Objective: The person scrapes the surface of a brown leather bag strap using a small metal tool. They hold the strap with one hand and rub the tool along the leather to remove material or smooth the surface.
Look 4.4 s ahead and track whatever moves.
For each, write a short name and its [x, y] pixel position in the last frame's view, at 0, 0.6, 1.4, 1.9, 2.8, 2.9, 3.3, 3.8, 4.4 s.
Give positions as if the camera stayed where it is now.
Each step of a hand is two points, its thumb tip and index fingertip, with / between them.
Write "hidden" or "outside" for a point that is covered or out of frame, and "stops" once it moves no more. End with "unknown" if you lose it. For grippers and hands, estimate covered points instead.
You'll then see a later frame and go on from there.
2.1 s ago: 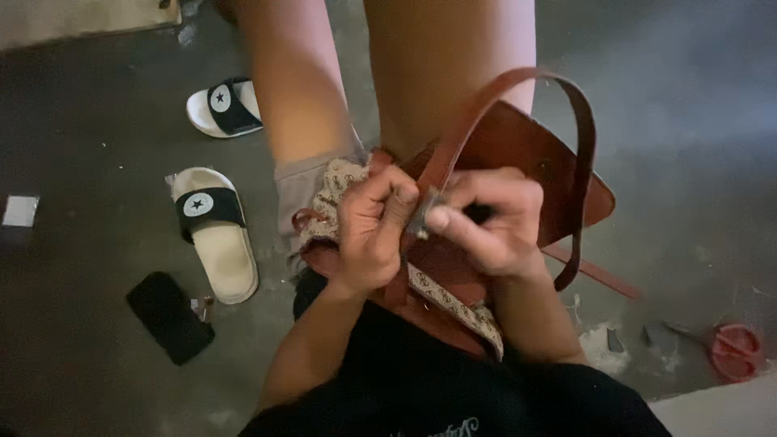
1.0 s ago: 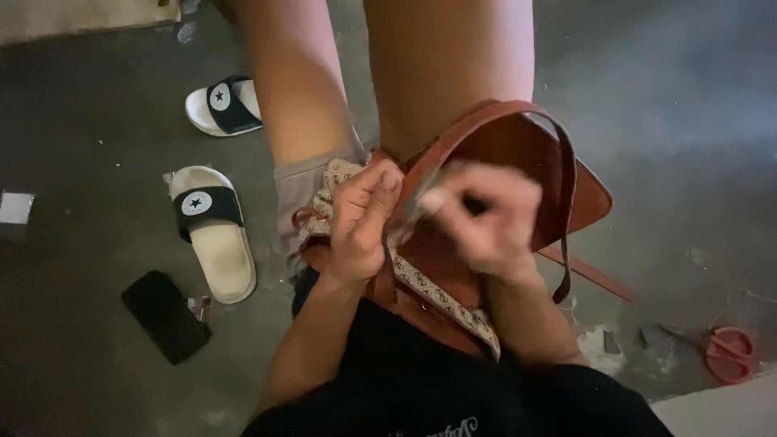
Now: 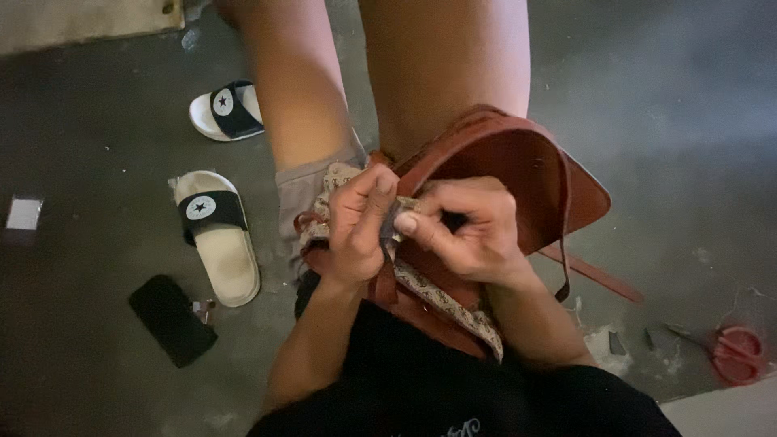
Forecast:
small metal scraping blade: [396, 218] [415, 198] [419, 188] [408, 201] [436, 168] [396, 216] [395, 214] [434, 170] [427, 182]
right hand: [399, 214]/[416, 235] [414, 193]/[422, 204] [422, 173]/[426, 201] [405, 198]/[418, 220] [438, 163]/[441, 192] [396, 210]/[408, 228] [397, 210]/[407, 227] [438, 163]/[434, 188] [429, 177]/[429, 198]

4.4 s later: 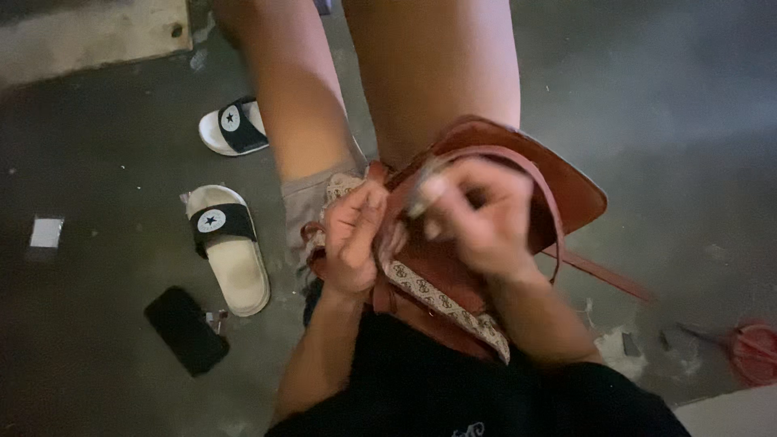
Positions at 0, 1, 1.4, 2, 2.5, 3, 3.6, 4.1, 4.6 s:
brown leather bag with strap: [443, 257] [448, 262] [452, 266] [449, 259] [462, 254] [456, 268] [443, 267] [439, 268] [442, 260]
small metal scraping blade: [422, 188] [438, 204] [451, 224] [485, 201] [459, 186] [439, 227] [433, 209] [420, 221] [434, 202]
left hand: [381, 195]/[389, 230] [396, 218]/[394, 258] [417, 219]/[423, 253] [423, 220]/[422, 251] [412, 231]/[410, 257] [420, 238]/[445, 243] [416, 210]/[434, 234] [413, 201]/[425, 239] [410, 201]/[421, 229]
right hand: [424, 183]/[425, 204] [442, 198]/[442, 221] [452, 216]/[455, 231] [504, 198]/[482, 221] [466, 171]/[470, 203] [435, 214]/[454, 246] [438, 199]/[440, 227] [414, 212]/[423, 231] [447, 195]/[443, 221]

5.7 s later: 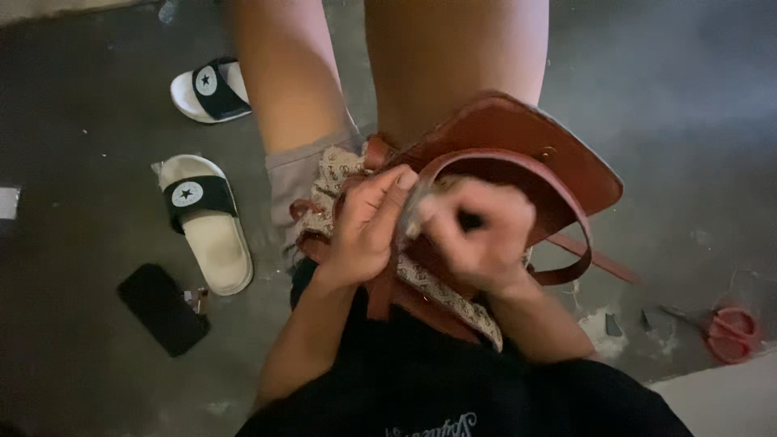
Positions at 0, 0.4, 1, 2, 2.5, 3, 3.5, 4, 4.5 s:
brown leather bag with strap: [432, 255] [441, 242] [433, 246] [430, 247] [429, 258] [444, 249] [433, 257] stops
small metal scraping blade: [415, 210] [452, 184] [428, 188] [414, 195] [396, 220] [448, 203] [402, 213] [423, 191] [406, 215]
left hand: [408, 170]/[410, 210] [410, 169]/[410, 219] [414, 174]/[415, 221] [403, 172]/[400, 220] [399, 172]/[390, 215] [402, 173]/[379, 232] [402, 182]/[399, 227] [409, 182]/[400, 233] [395, 181]/[398, 221]
right hand: [421, 198]/[433, 223] [469, 167]/[465, 198] [438, 181]/[440, 199] [428, 187]/[434, 209] [400, 216]/[416, 235] [453, 197]/[456, 221] [410, 205]/[420, 220] [430, 186]/[435, 209] [416, 203]/[426, 225]

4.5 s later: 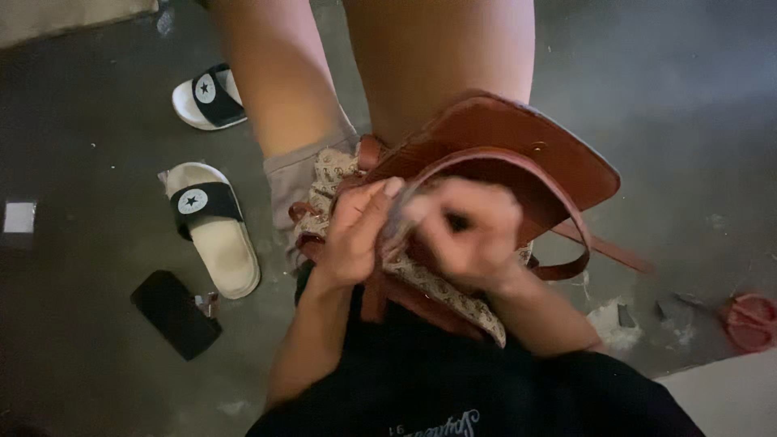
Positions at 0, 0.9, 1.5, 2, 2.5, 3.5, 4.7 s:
small metal scraping blade: [399, 216] [403, 221] [405, 221] [418, 206] [402, 236] [387, 250] [388, 246]
right hand: [409, 204]/[420, 226] [407, 206]/[419, 227] [412, 215]/[423, 235] [433, 195]/[443, 219] [406, 231]/[421, 250] [386, 243]/[404, 255] [387, 232]/[403, 249]

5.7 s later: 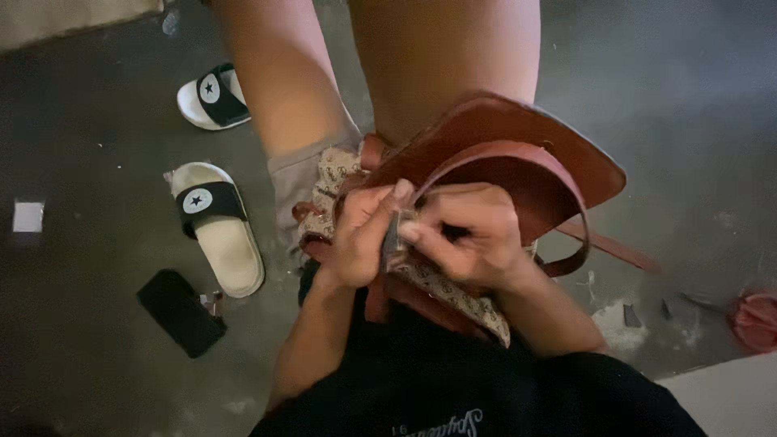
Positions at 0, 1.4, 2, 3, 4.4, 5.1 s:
brown leather bag with strap: [435, 263] [437, 266] [439, 268] [450, 240] [443, 233] [444, 252]
small metal scraping blade: [397, 237] [399, 240] [411, 231] [500, 192] [490, 199] [420, 228]
left hand: [402, 182]/[398, 230] [402, 180]/[397, 222] [397, 178]/[401, 231] [409, 208]/[415, 227] [375, 196]/[392, 183] [390, 190]/[394, 220]
right hand: [396, 223]/[415, 241] [400, 234]/[425, 254] [410, 225]/[444, 243] [511, 186]/[500, 211] [500, 198]/[496, 219] [421, 229]/[432, 238]

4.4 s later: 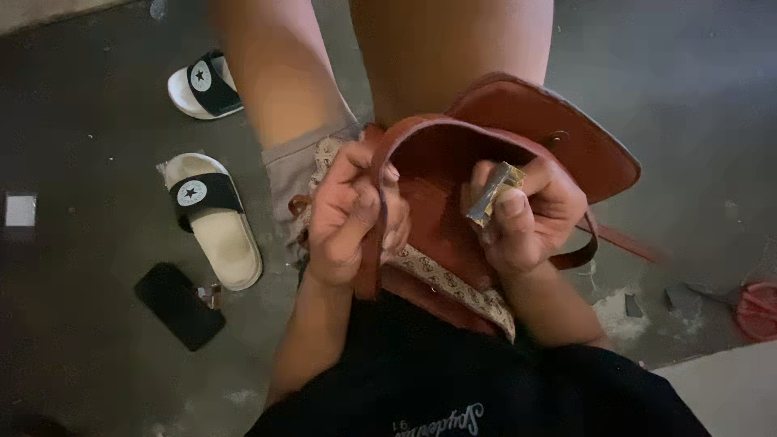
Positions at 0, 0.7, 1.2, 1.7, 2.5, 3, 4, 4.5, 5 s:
brown leather bag with strap: [444, 231] [445, 249] [448, 249] [442, 253] stops
small metal scraping blade: [494, 194] [420, 225] [408, 241] [419, 210] [406, 216] [407, 219] [415, 206] [417, 202] [413, 210]
left hand: [373, 192]/[391, 178] [389, 184]/[393, 216] [402, 183]/[400, 221] [401, 185]/[400, 231] [389, 180]/[386, 221] [390, 173]/[390, 219] [387, 182]/[389, 230] [389, 183]/[393, 229] [388, 193]/[388, 243]
right hand: [505, 194]/[500, 215] [421, 227]/[432, 236] [407, 244]/[422, 246] [423, 212]/[432, 220] [413, 206]/[417, 218] [414, 214]/[422, 228] [416, 192]/[421, 213] [423, 191]/[422, 206] [414, 202]/[428, 218]

